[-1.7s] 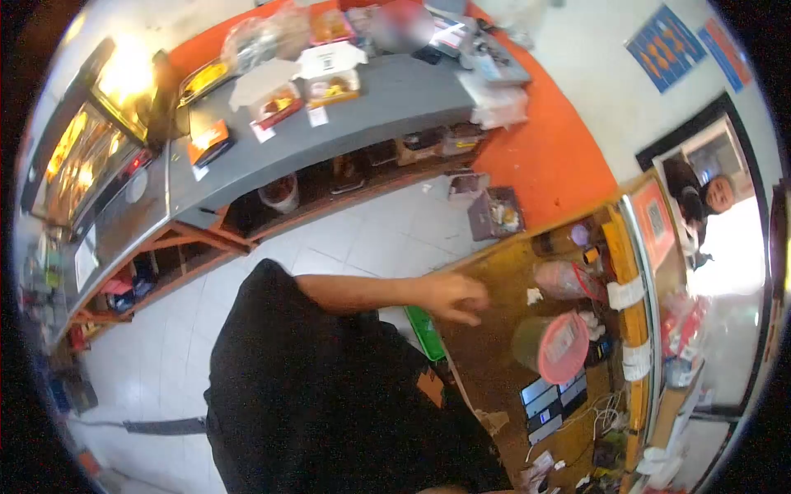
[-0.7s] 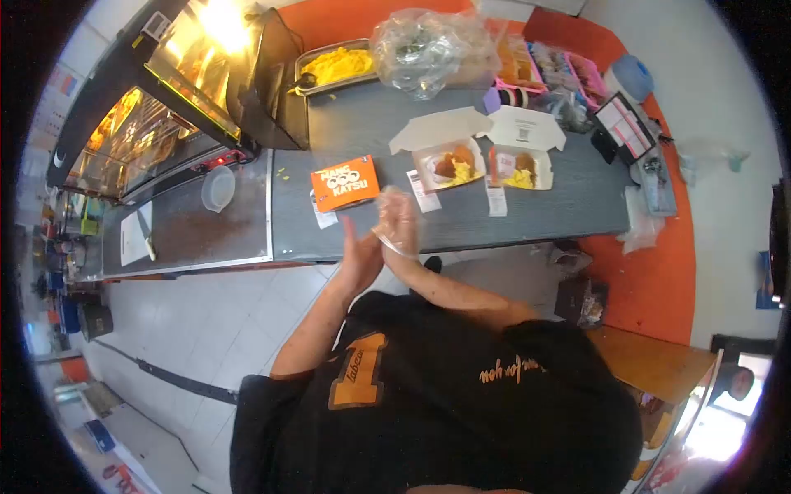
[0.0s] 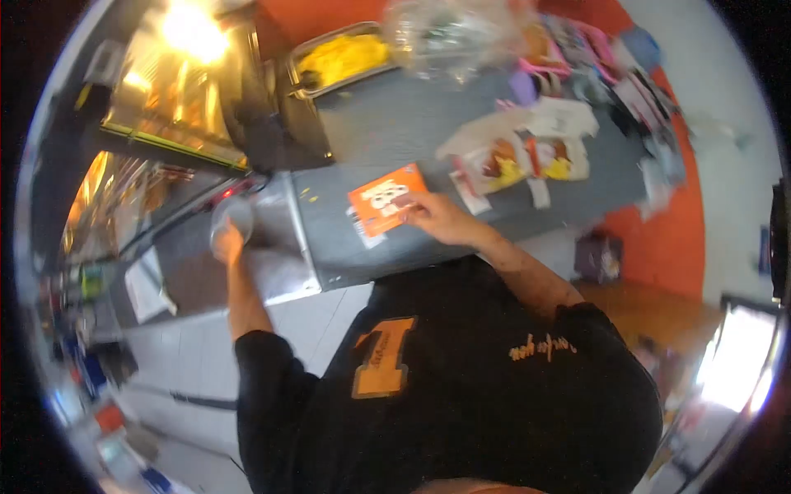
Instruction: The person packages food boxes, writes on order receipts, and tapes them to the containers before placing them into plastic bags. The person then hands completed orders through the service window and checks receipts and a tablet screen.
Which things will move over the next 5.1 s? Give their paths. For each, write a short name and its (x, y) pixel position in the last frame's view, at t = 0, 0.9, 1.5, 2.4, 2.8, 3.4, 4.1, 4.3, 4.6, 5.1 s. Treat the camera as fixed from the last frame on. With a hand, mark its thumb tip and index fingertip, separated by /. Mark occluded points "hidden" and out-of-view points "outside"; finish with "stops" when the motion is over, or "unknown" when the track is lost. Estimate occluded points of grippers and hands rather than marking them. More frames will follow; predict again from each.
white and yellow food box: (559, 151) (559, 151) (559, 151) (559, 151) (559, 151) (559, 151) (559, 151) (559, 151) (569, 161) (568, 169)
blue pen: hidden hidden (616, 91) (557, 210) (533, 203) stops
green sauce packet: hidden hidden hidden hidden hidden hidden hidden (536, 167) (552, 160) hidden
left hand: (227, 216)/(222, 226) (564, 203)/(554, 191) (546, 206)/(538, 188) (549, 216)/(537, 187) (550, 216)/(536, 186) (511, 224)/(497, 212) (524, 209)/(518, 194) (534, 188)/(526, 170) (547, 178)/(535, 164) (562, 170)/(549, 152)
right hand: (405, 215)/(398, 203) (599, 92)/(597, 89) (622, 91)/(620, 91) (565, 206)/(562, 204) (555, 205)/(545, 191) (474, 30)/(468, 28) (563, 142)/(555, 135) (570, 158)/(564, 144) (591, 121)/(583, 106) (586, 182)/(587, 165)

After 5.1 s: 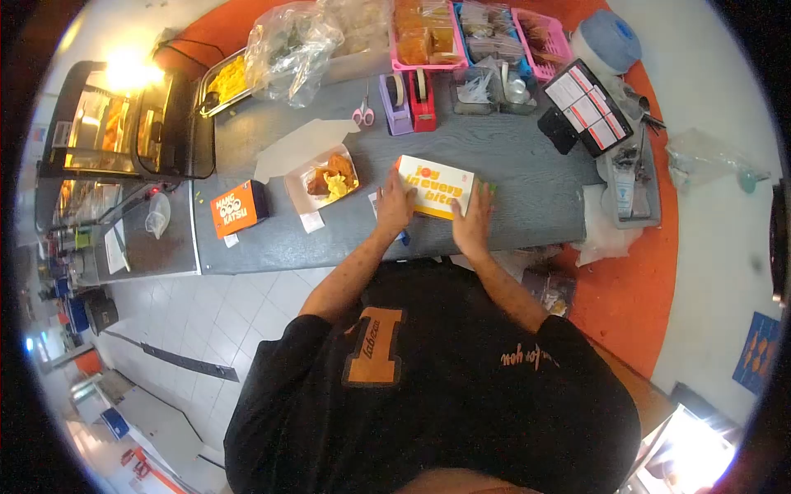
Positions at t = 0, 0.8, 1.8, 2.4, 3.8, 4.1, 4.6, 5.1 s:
white and yellow food box: (435, 189) (433, 188) (437, 187) (431, 184) (441, 186) (441, 186) (457, 183) (456, 186)
white order receipt: (376, 204) (376, 204) (376, 204) (376, 204) (379, 212) (372, 197) (453, 181) (451, 183)
left hand: (414, 190)/(397, 169) (398, 175)/(398, 178) (420, 218)/(440, 193) (429, 215)/(441, 186) (371, 210)/(365, 205) (368, 192)/(363, 193) (449, 174)/(442, 169) (450, 195)/(445, 181)
right hand: (443, 207)/(454, 186) (469, 185)/(469, 184) (439, 154)/(442, 147) (445, 130)/(451, 134) (422, 110)/(425, 112) (435, 126)/(443, 126) (471, 161)/(472, 169) (463, 185)/(482, 183)

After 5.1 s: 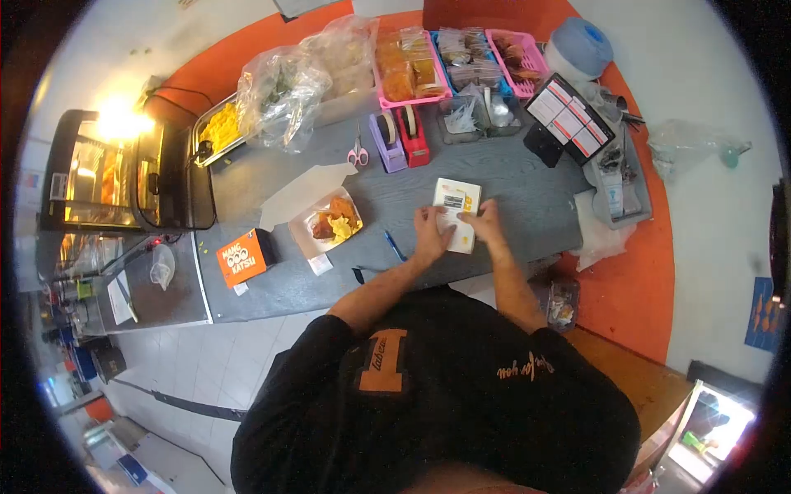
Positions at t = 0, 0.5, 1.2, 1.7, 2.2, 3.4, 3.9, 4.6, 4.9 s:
white order receipt: (450, 212) (448, 221) (452, 223) (461, 230) (464, 215) (464, 203) stops
small clear plastic packet: hidden hidden hidden hidden hidden (515, 100) (481, 90) (471, 152) (470, 185)
left hand: (450, 224)/(444, 212) (460, 254)/(457, 227) (457, 257)/(455, 219) (460, 258)/(456, 220) (460, 246)/(483, 212) (505, 101)/(501, 105) (471, 90)/(469, 90) (460, 170)/(463, 168) (456, 198)/(454, 185)
right hand: (461, 213)/(479, 208) (418, 143)/(425, 143) (452, 175)/(456, 180) (475, 259)/(489, 264) (527, 153)/(526, 155) (525, 87)/(521, 87) (494, 114)/(492, 114) (479, 158)/(477, 138) (482, 187)/(480, 177)

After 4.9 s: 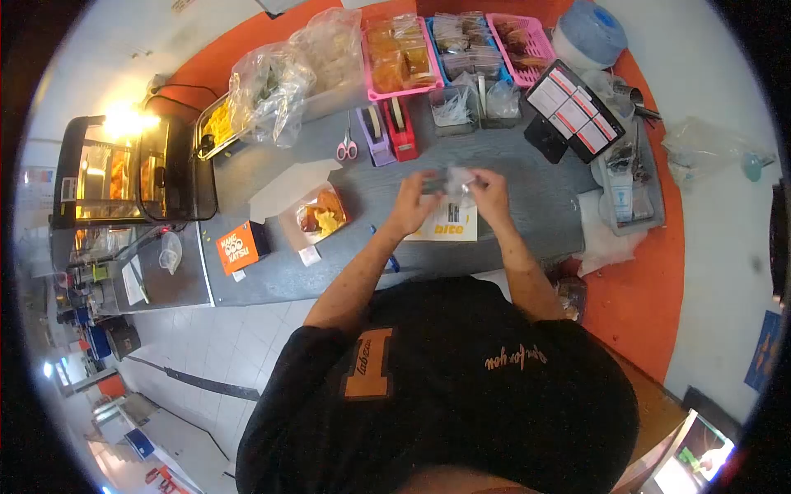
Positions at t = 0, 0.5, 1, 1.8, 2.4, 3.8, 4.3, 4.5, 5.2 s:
white and yellow food box: (442, 220) (442, 220) (438, 224) (465, 192) stops
white food box with red logo: (311, 214) (311, 214) (311, 214) (311, 214) (311, 214) (294, 221) (313, 220) stops
blue pen: (391, 257) (391, 257) (391, 257) (391, 257) (337, 258) (359, 231) (336, 194) stops
small clear plastic packet: (452, 183) (439, 202) (439, 216) hidden hidden hidden hidden hidden hidden
left hand: (436, 197)/(436, 182) (435, 211)/(438, 202) (436, 212)/(434, 205) (307, 263)/(297, 259) (308, 270)/(296, 251) (271, 230)/(247, 215) (296, 233)/(288, 224) (299, 234)/(287, 228) (268, 217)/(285, 217)
right hand: (466, 185)/(465, 174) (443, 210)/(437, 199) (438, 225)/(446, 201) (382, 245)/(379, 234) (317, 257)/(318, 257) (365, 228)/(360, 216) (331, 205)/(337, 191) (336, 205)/(343, 196) (330, 189)/(336, 190)

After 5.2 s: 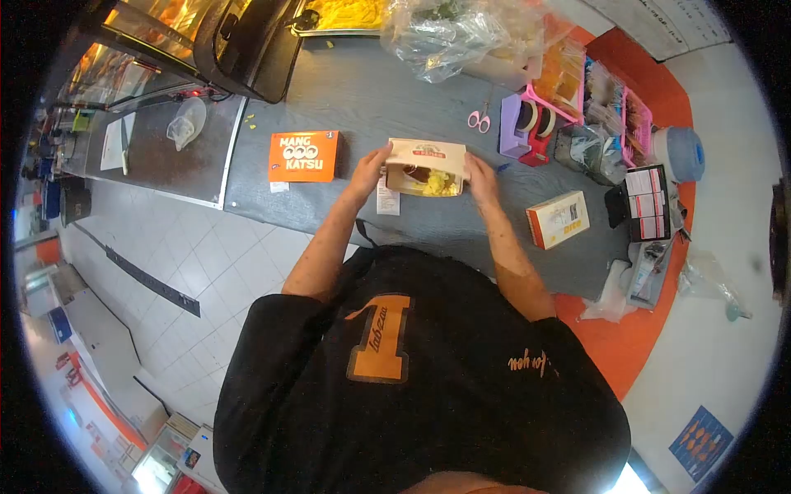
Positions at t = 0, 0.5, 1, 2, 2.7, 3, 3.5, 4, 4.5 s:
white order receipt: (388, 198) (388, 198) (388, 198) (388, 198) (388, 198) (388, 198) (385, 196) (445, 167) (444, 167)
left hand: (387, 145)/(394, 151) (388, 154)/(387, 160) (390, 167)/(391, 145) (422, 202)/(438, 180) (423, 202)/(437, 172) (420, 201)/(432, 170) (379, 182)/(373, 175) (441, 163)/(436, 158) (441, 165)/(433, 149)
right hand: (469, 154)/(463, 155) (472, 157)/(465, 158) (458, 174)/(466, 159) (541, 147)/(537, 149) (438, 191)/(439, 200) (452, 193)/(464, 191) (542, 147)/(539, 148) (496, 160)/(497, 167) (475, 158)/(481, 151)

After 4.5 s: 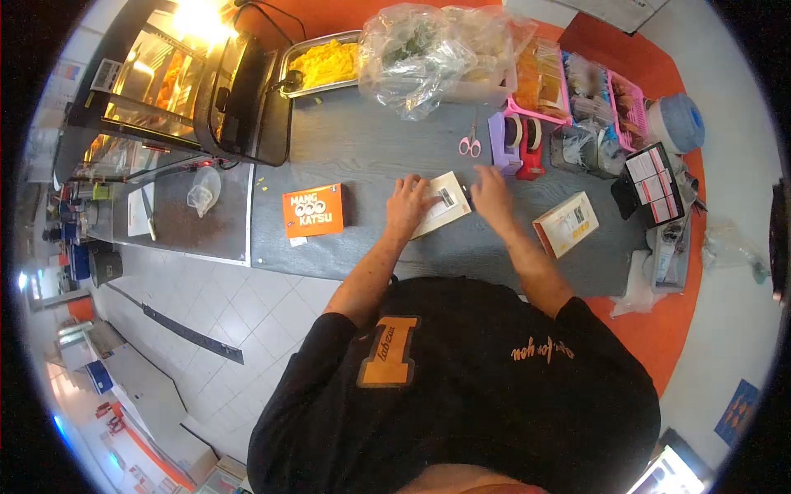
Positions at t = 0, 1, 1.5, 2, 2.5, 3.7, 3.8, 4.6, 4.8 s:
white food box with red logo: (438, 204) (432, 232) (432, 233) (419, 227) (429, 228) (422, 232) (420, 237) (424, 244) (440, 256)
white order receipt: (439, 201) (436, 243) (425, 243) (434, 222) (471, 221) (424, 246) (424, 247) (428, 258) (455, 270)
small clear plastic packet: hidden hidden hidden hidden hidden (421, 173) (407, 193) hidden hidden
left hand: (437, 199)/(427, 185) (435, 253)/(417, 219) (434, 255)/(416, 218) (432, 250)/(434, 200) (491, 240)/(489, 206) (410, 236)/(406, 223) (408, 235)/(405, 226) (424, 253)/(412, 215) (443, 269)/(421, 233)
right hand: (468, 186)/(474, 177) (539, 181)/(543, 181) (452, 254)/(472, 251) (467, 246)/(473, 242) (609, 148)/(613, 147) (426, 191)/(424, 184) (416, 203)/(414, 198) (529, 213)/(559, 200) (544, 236)/(570, 216)

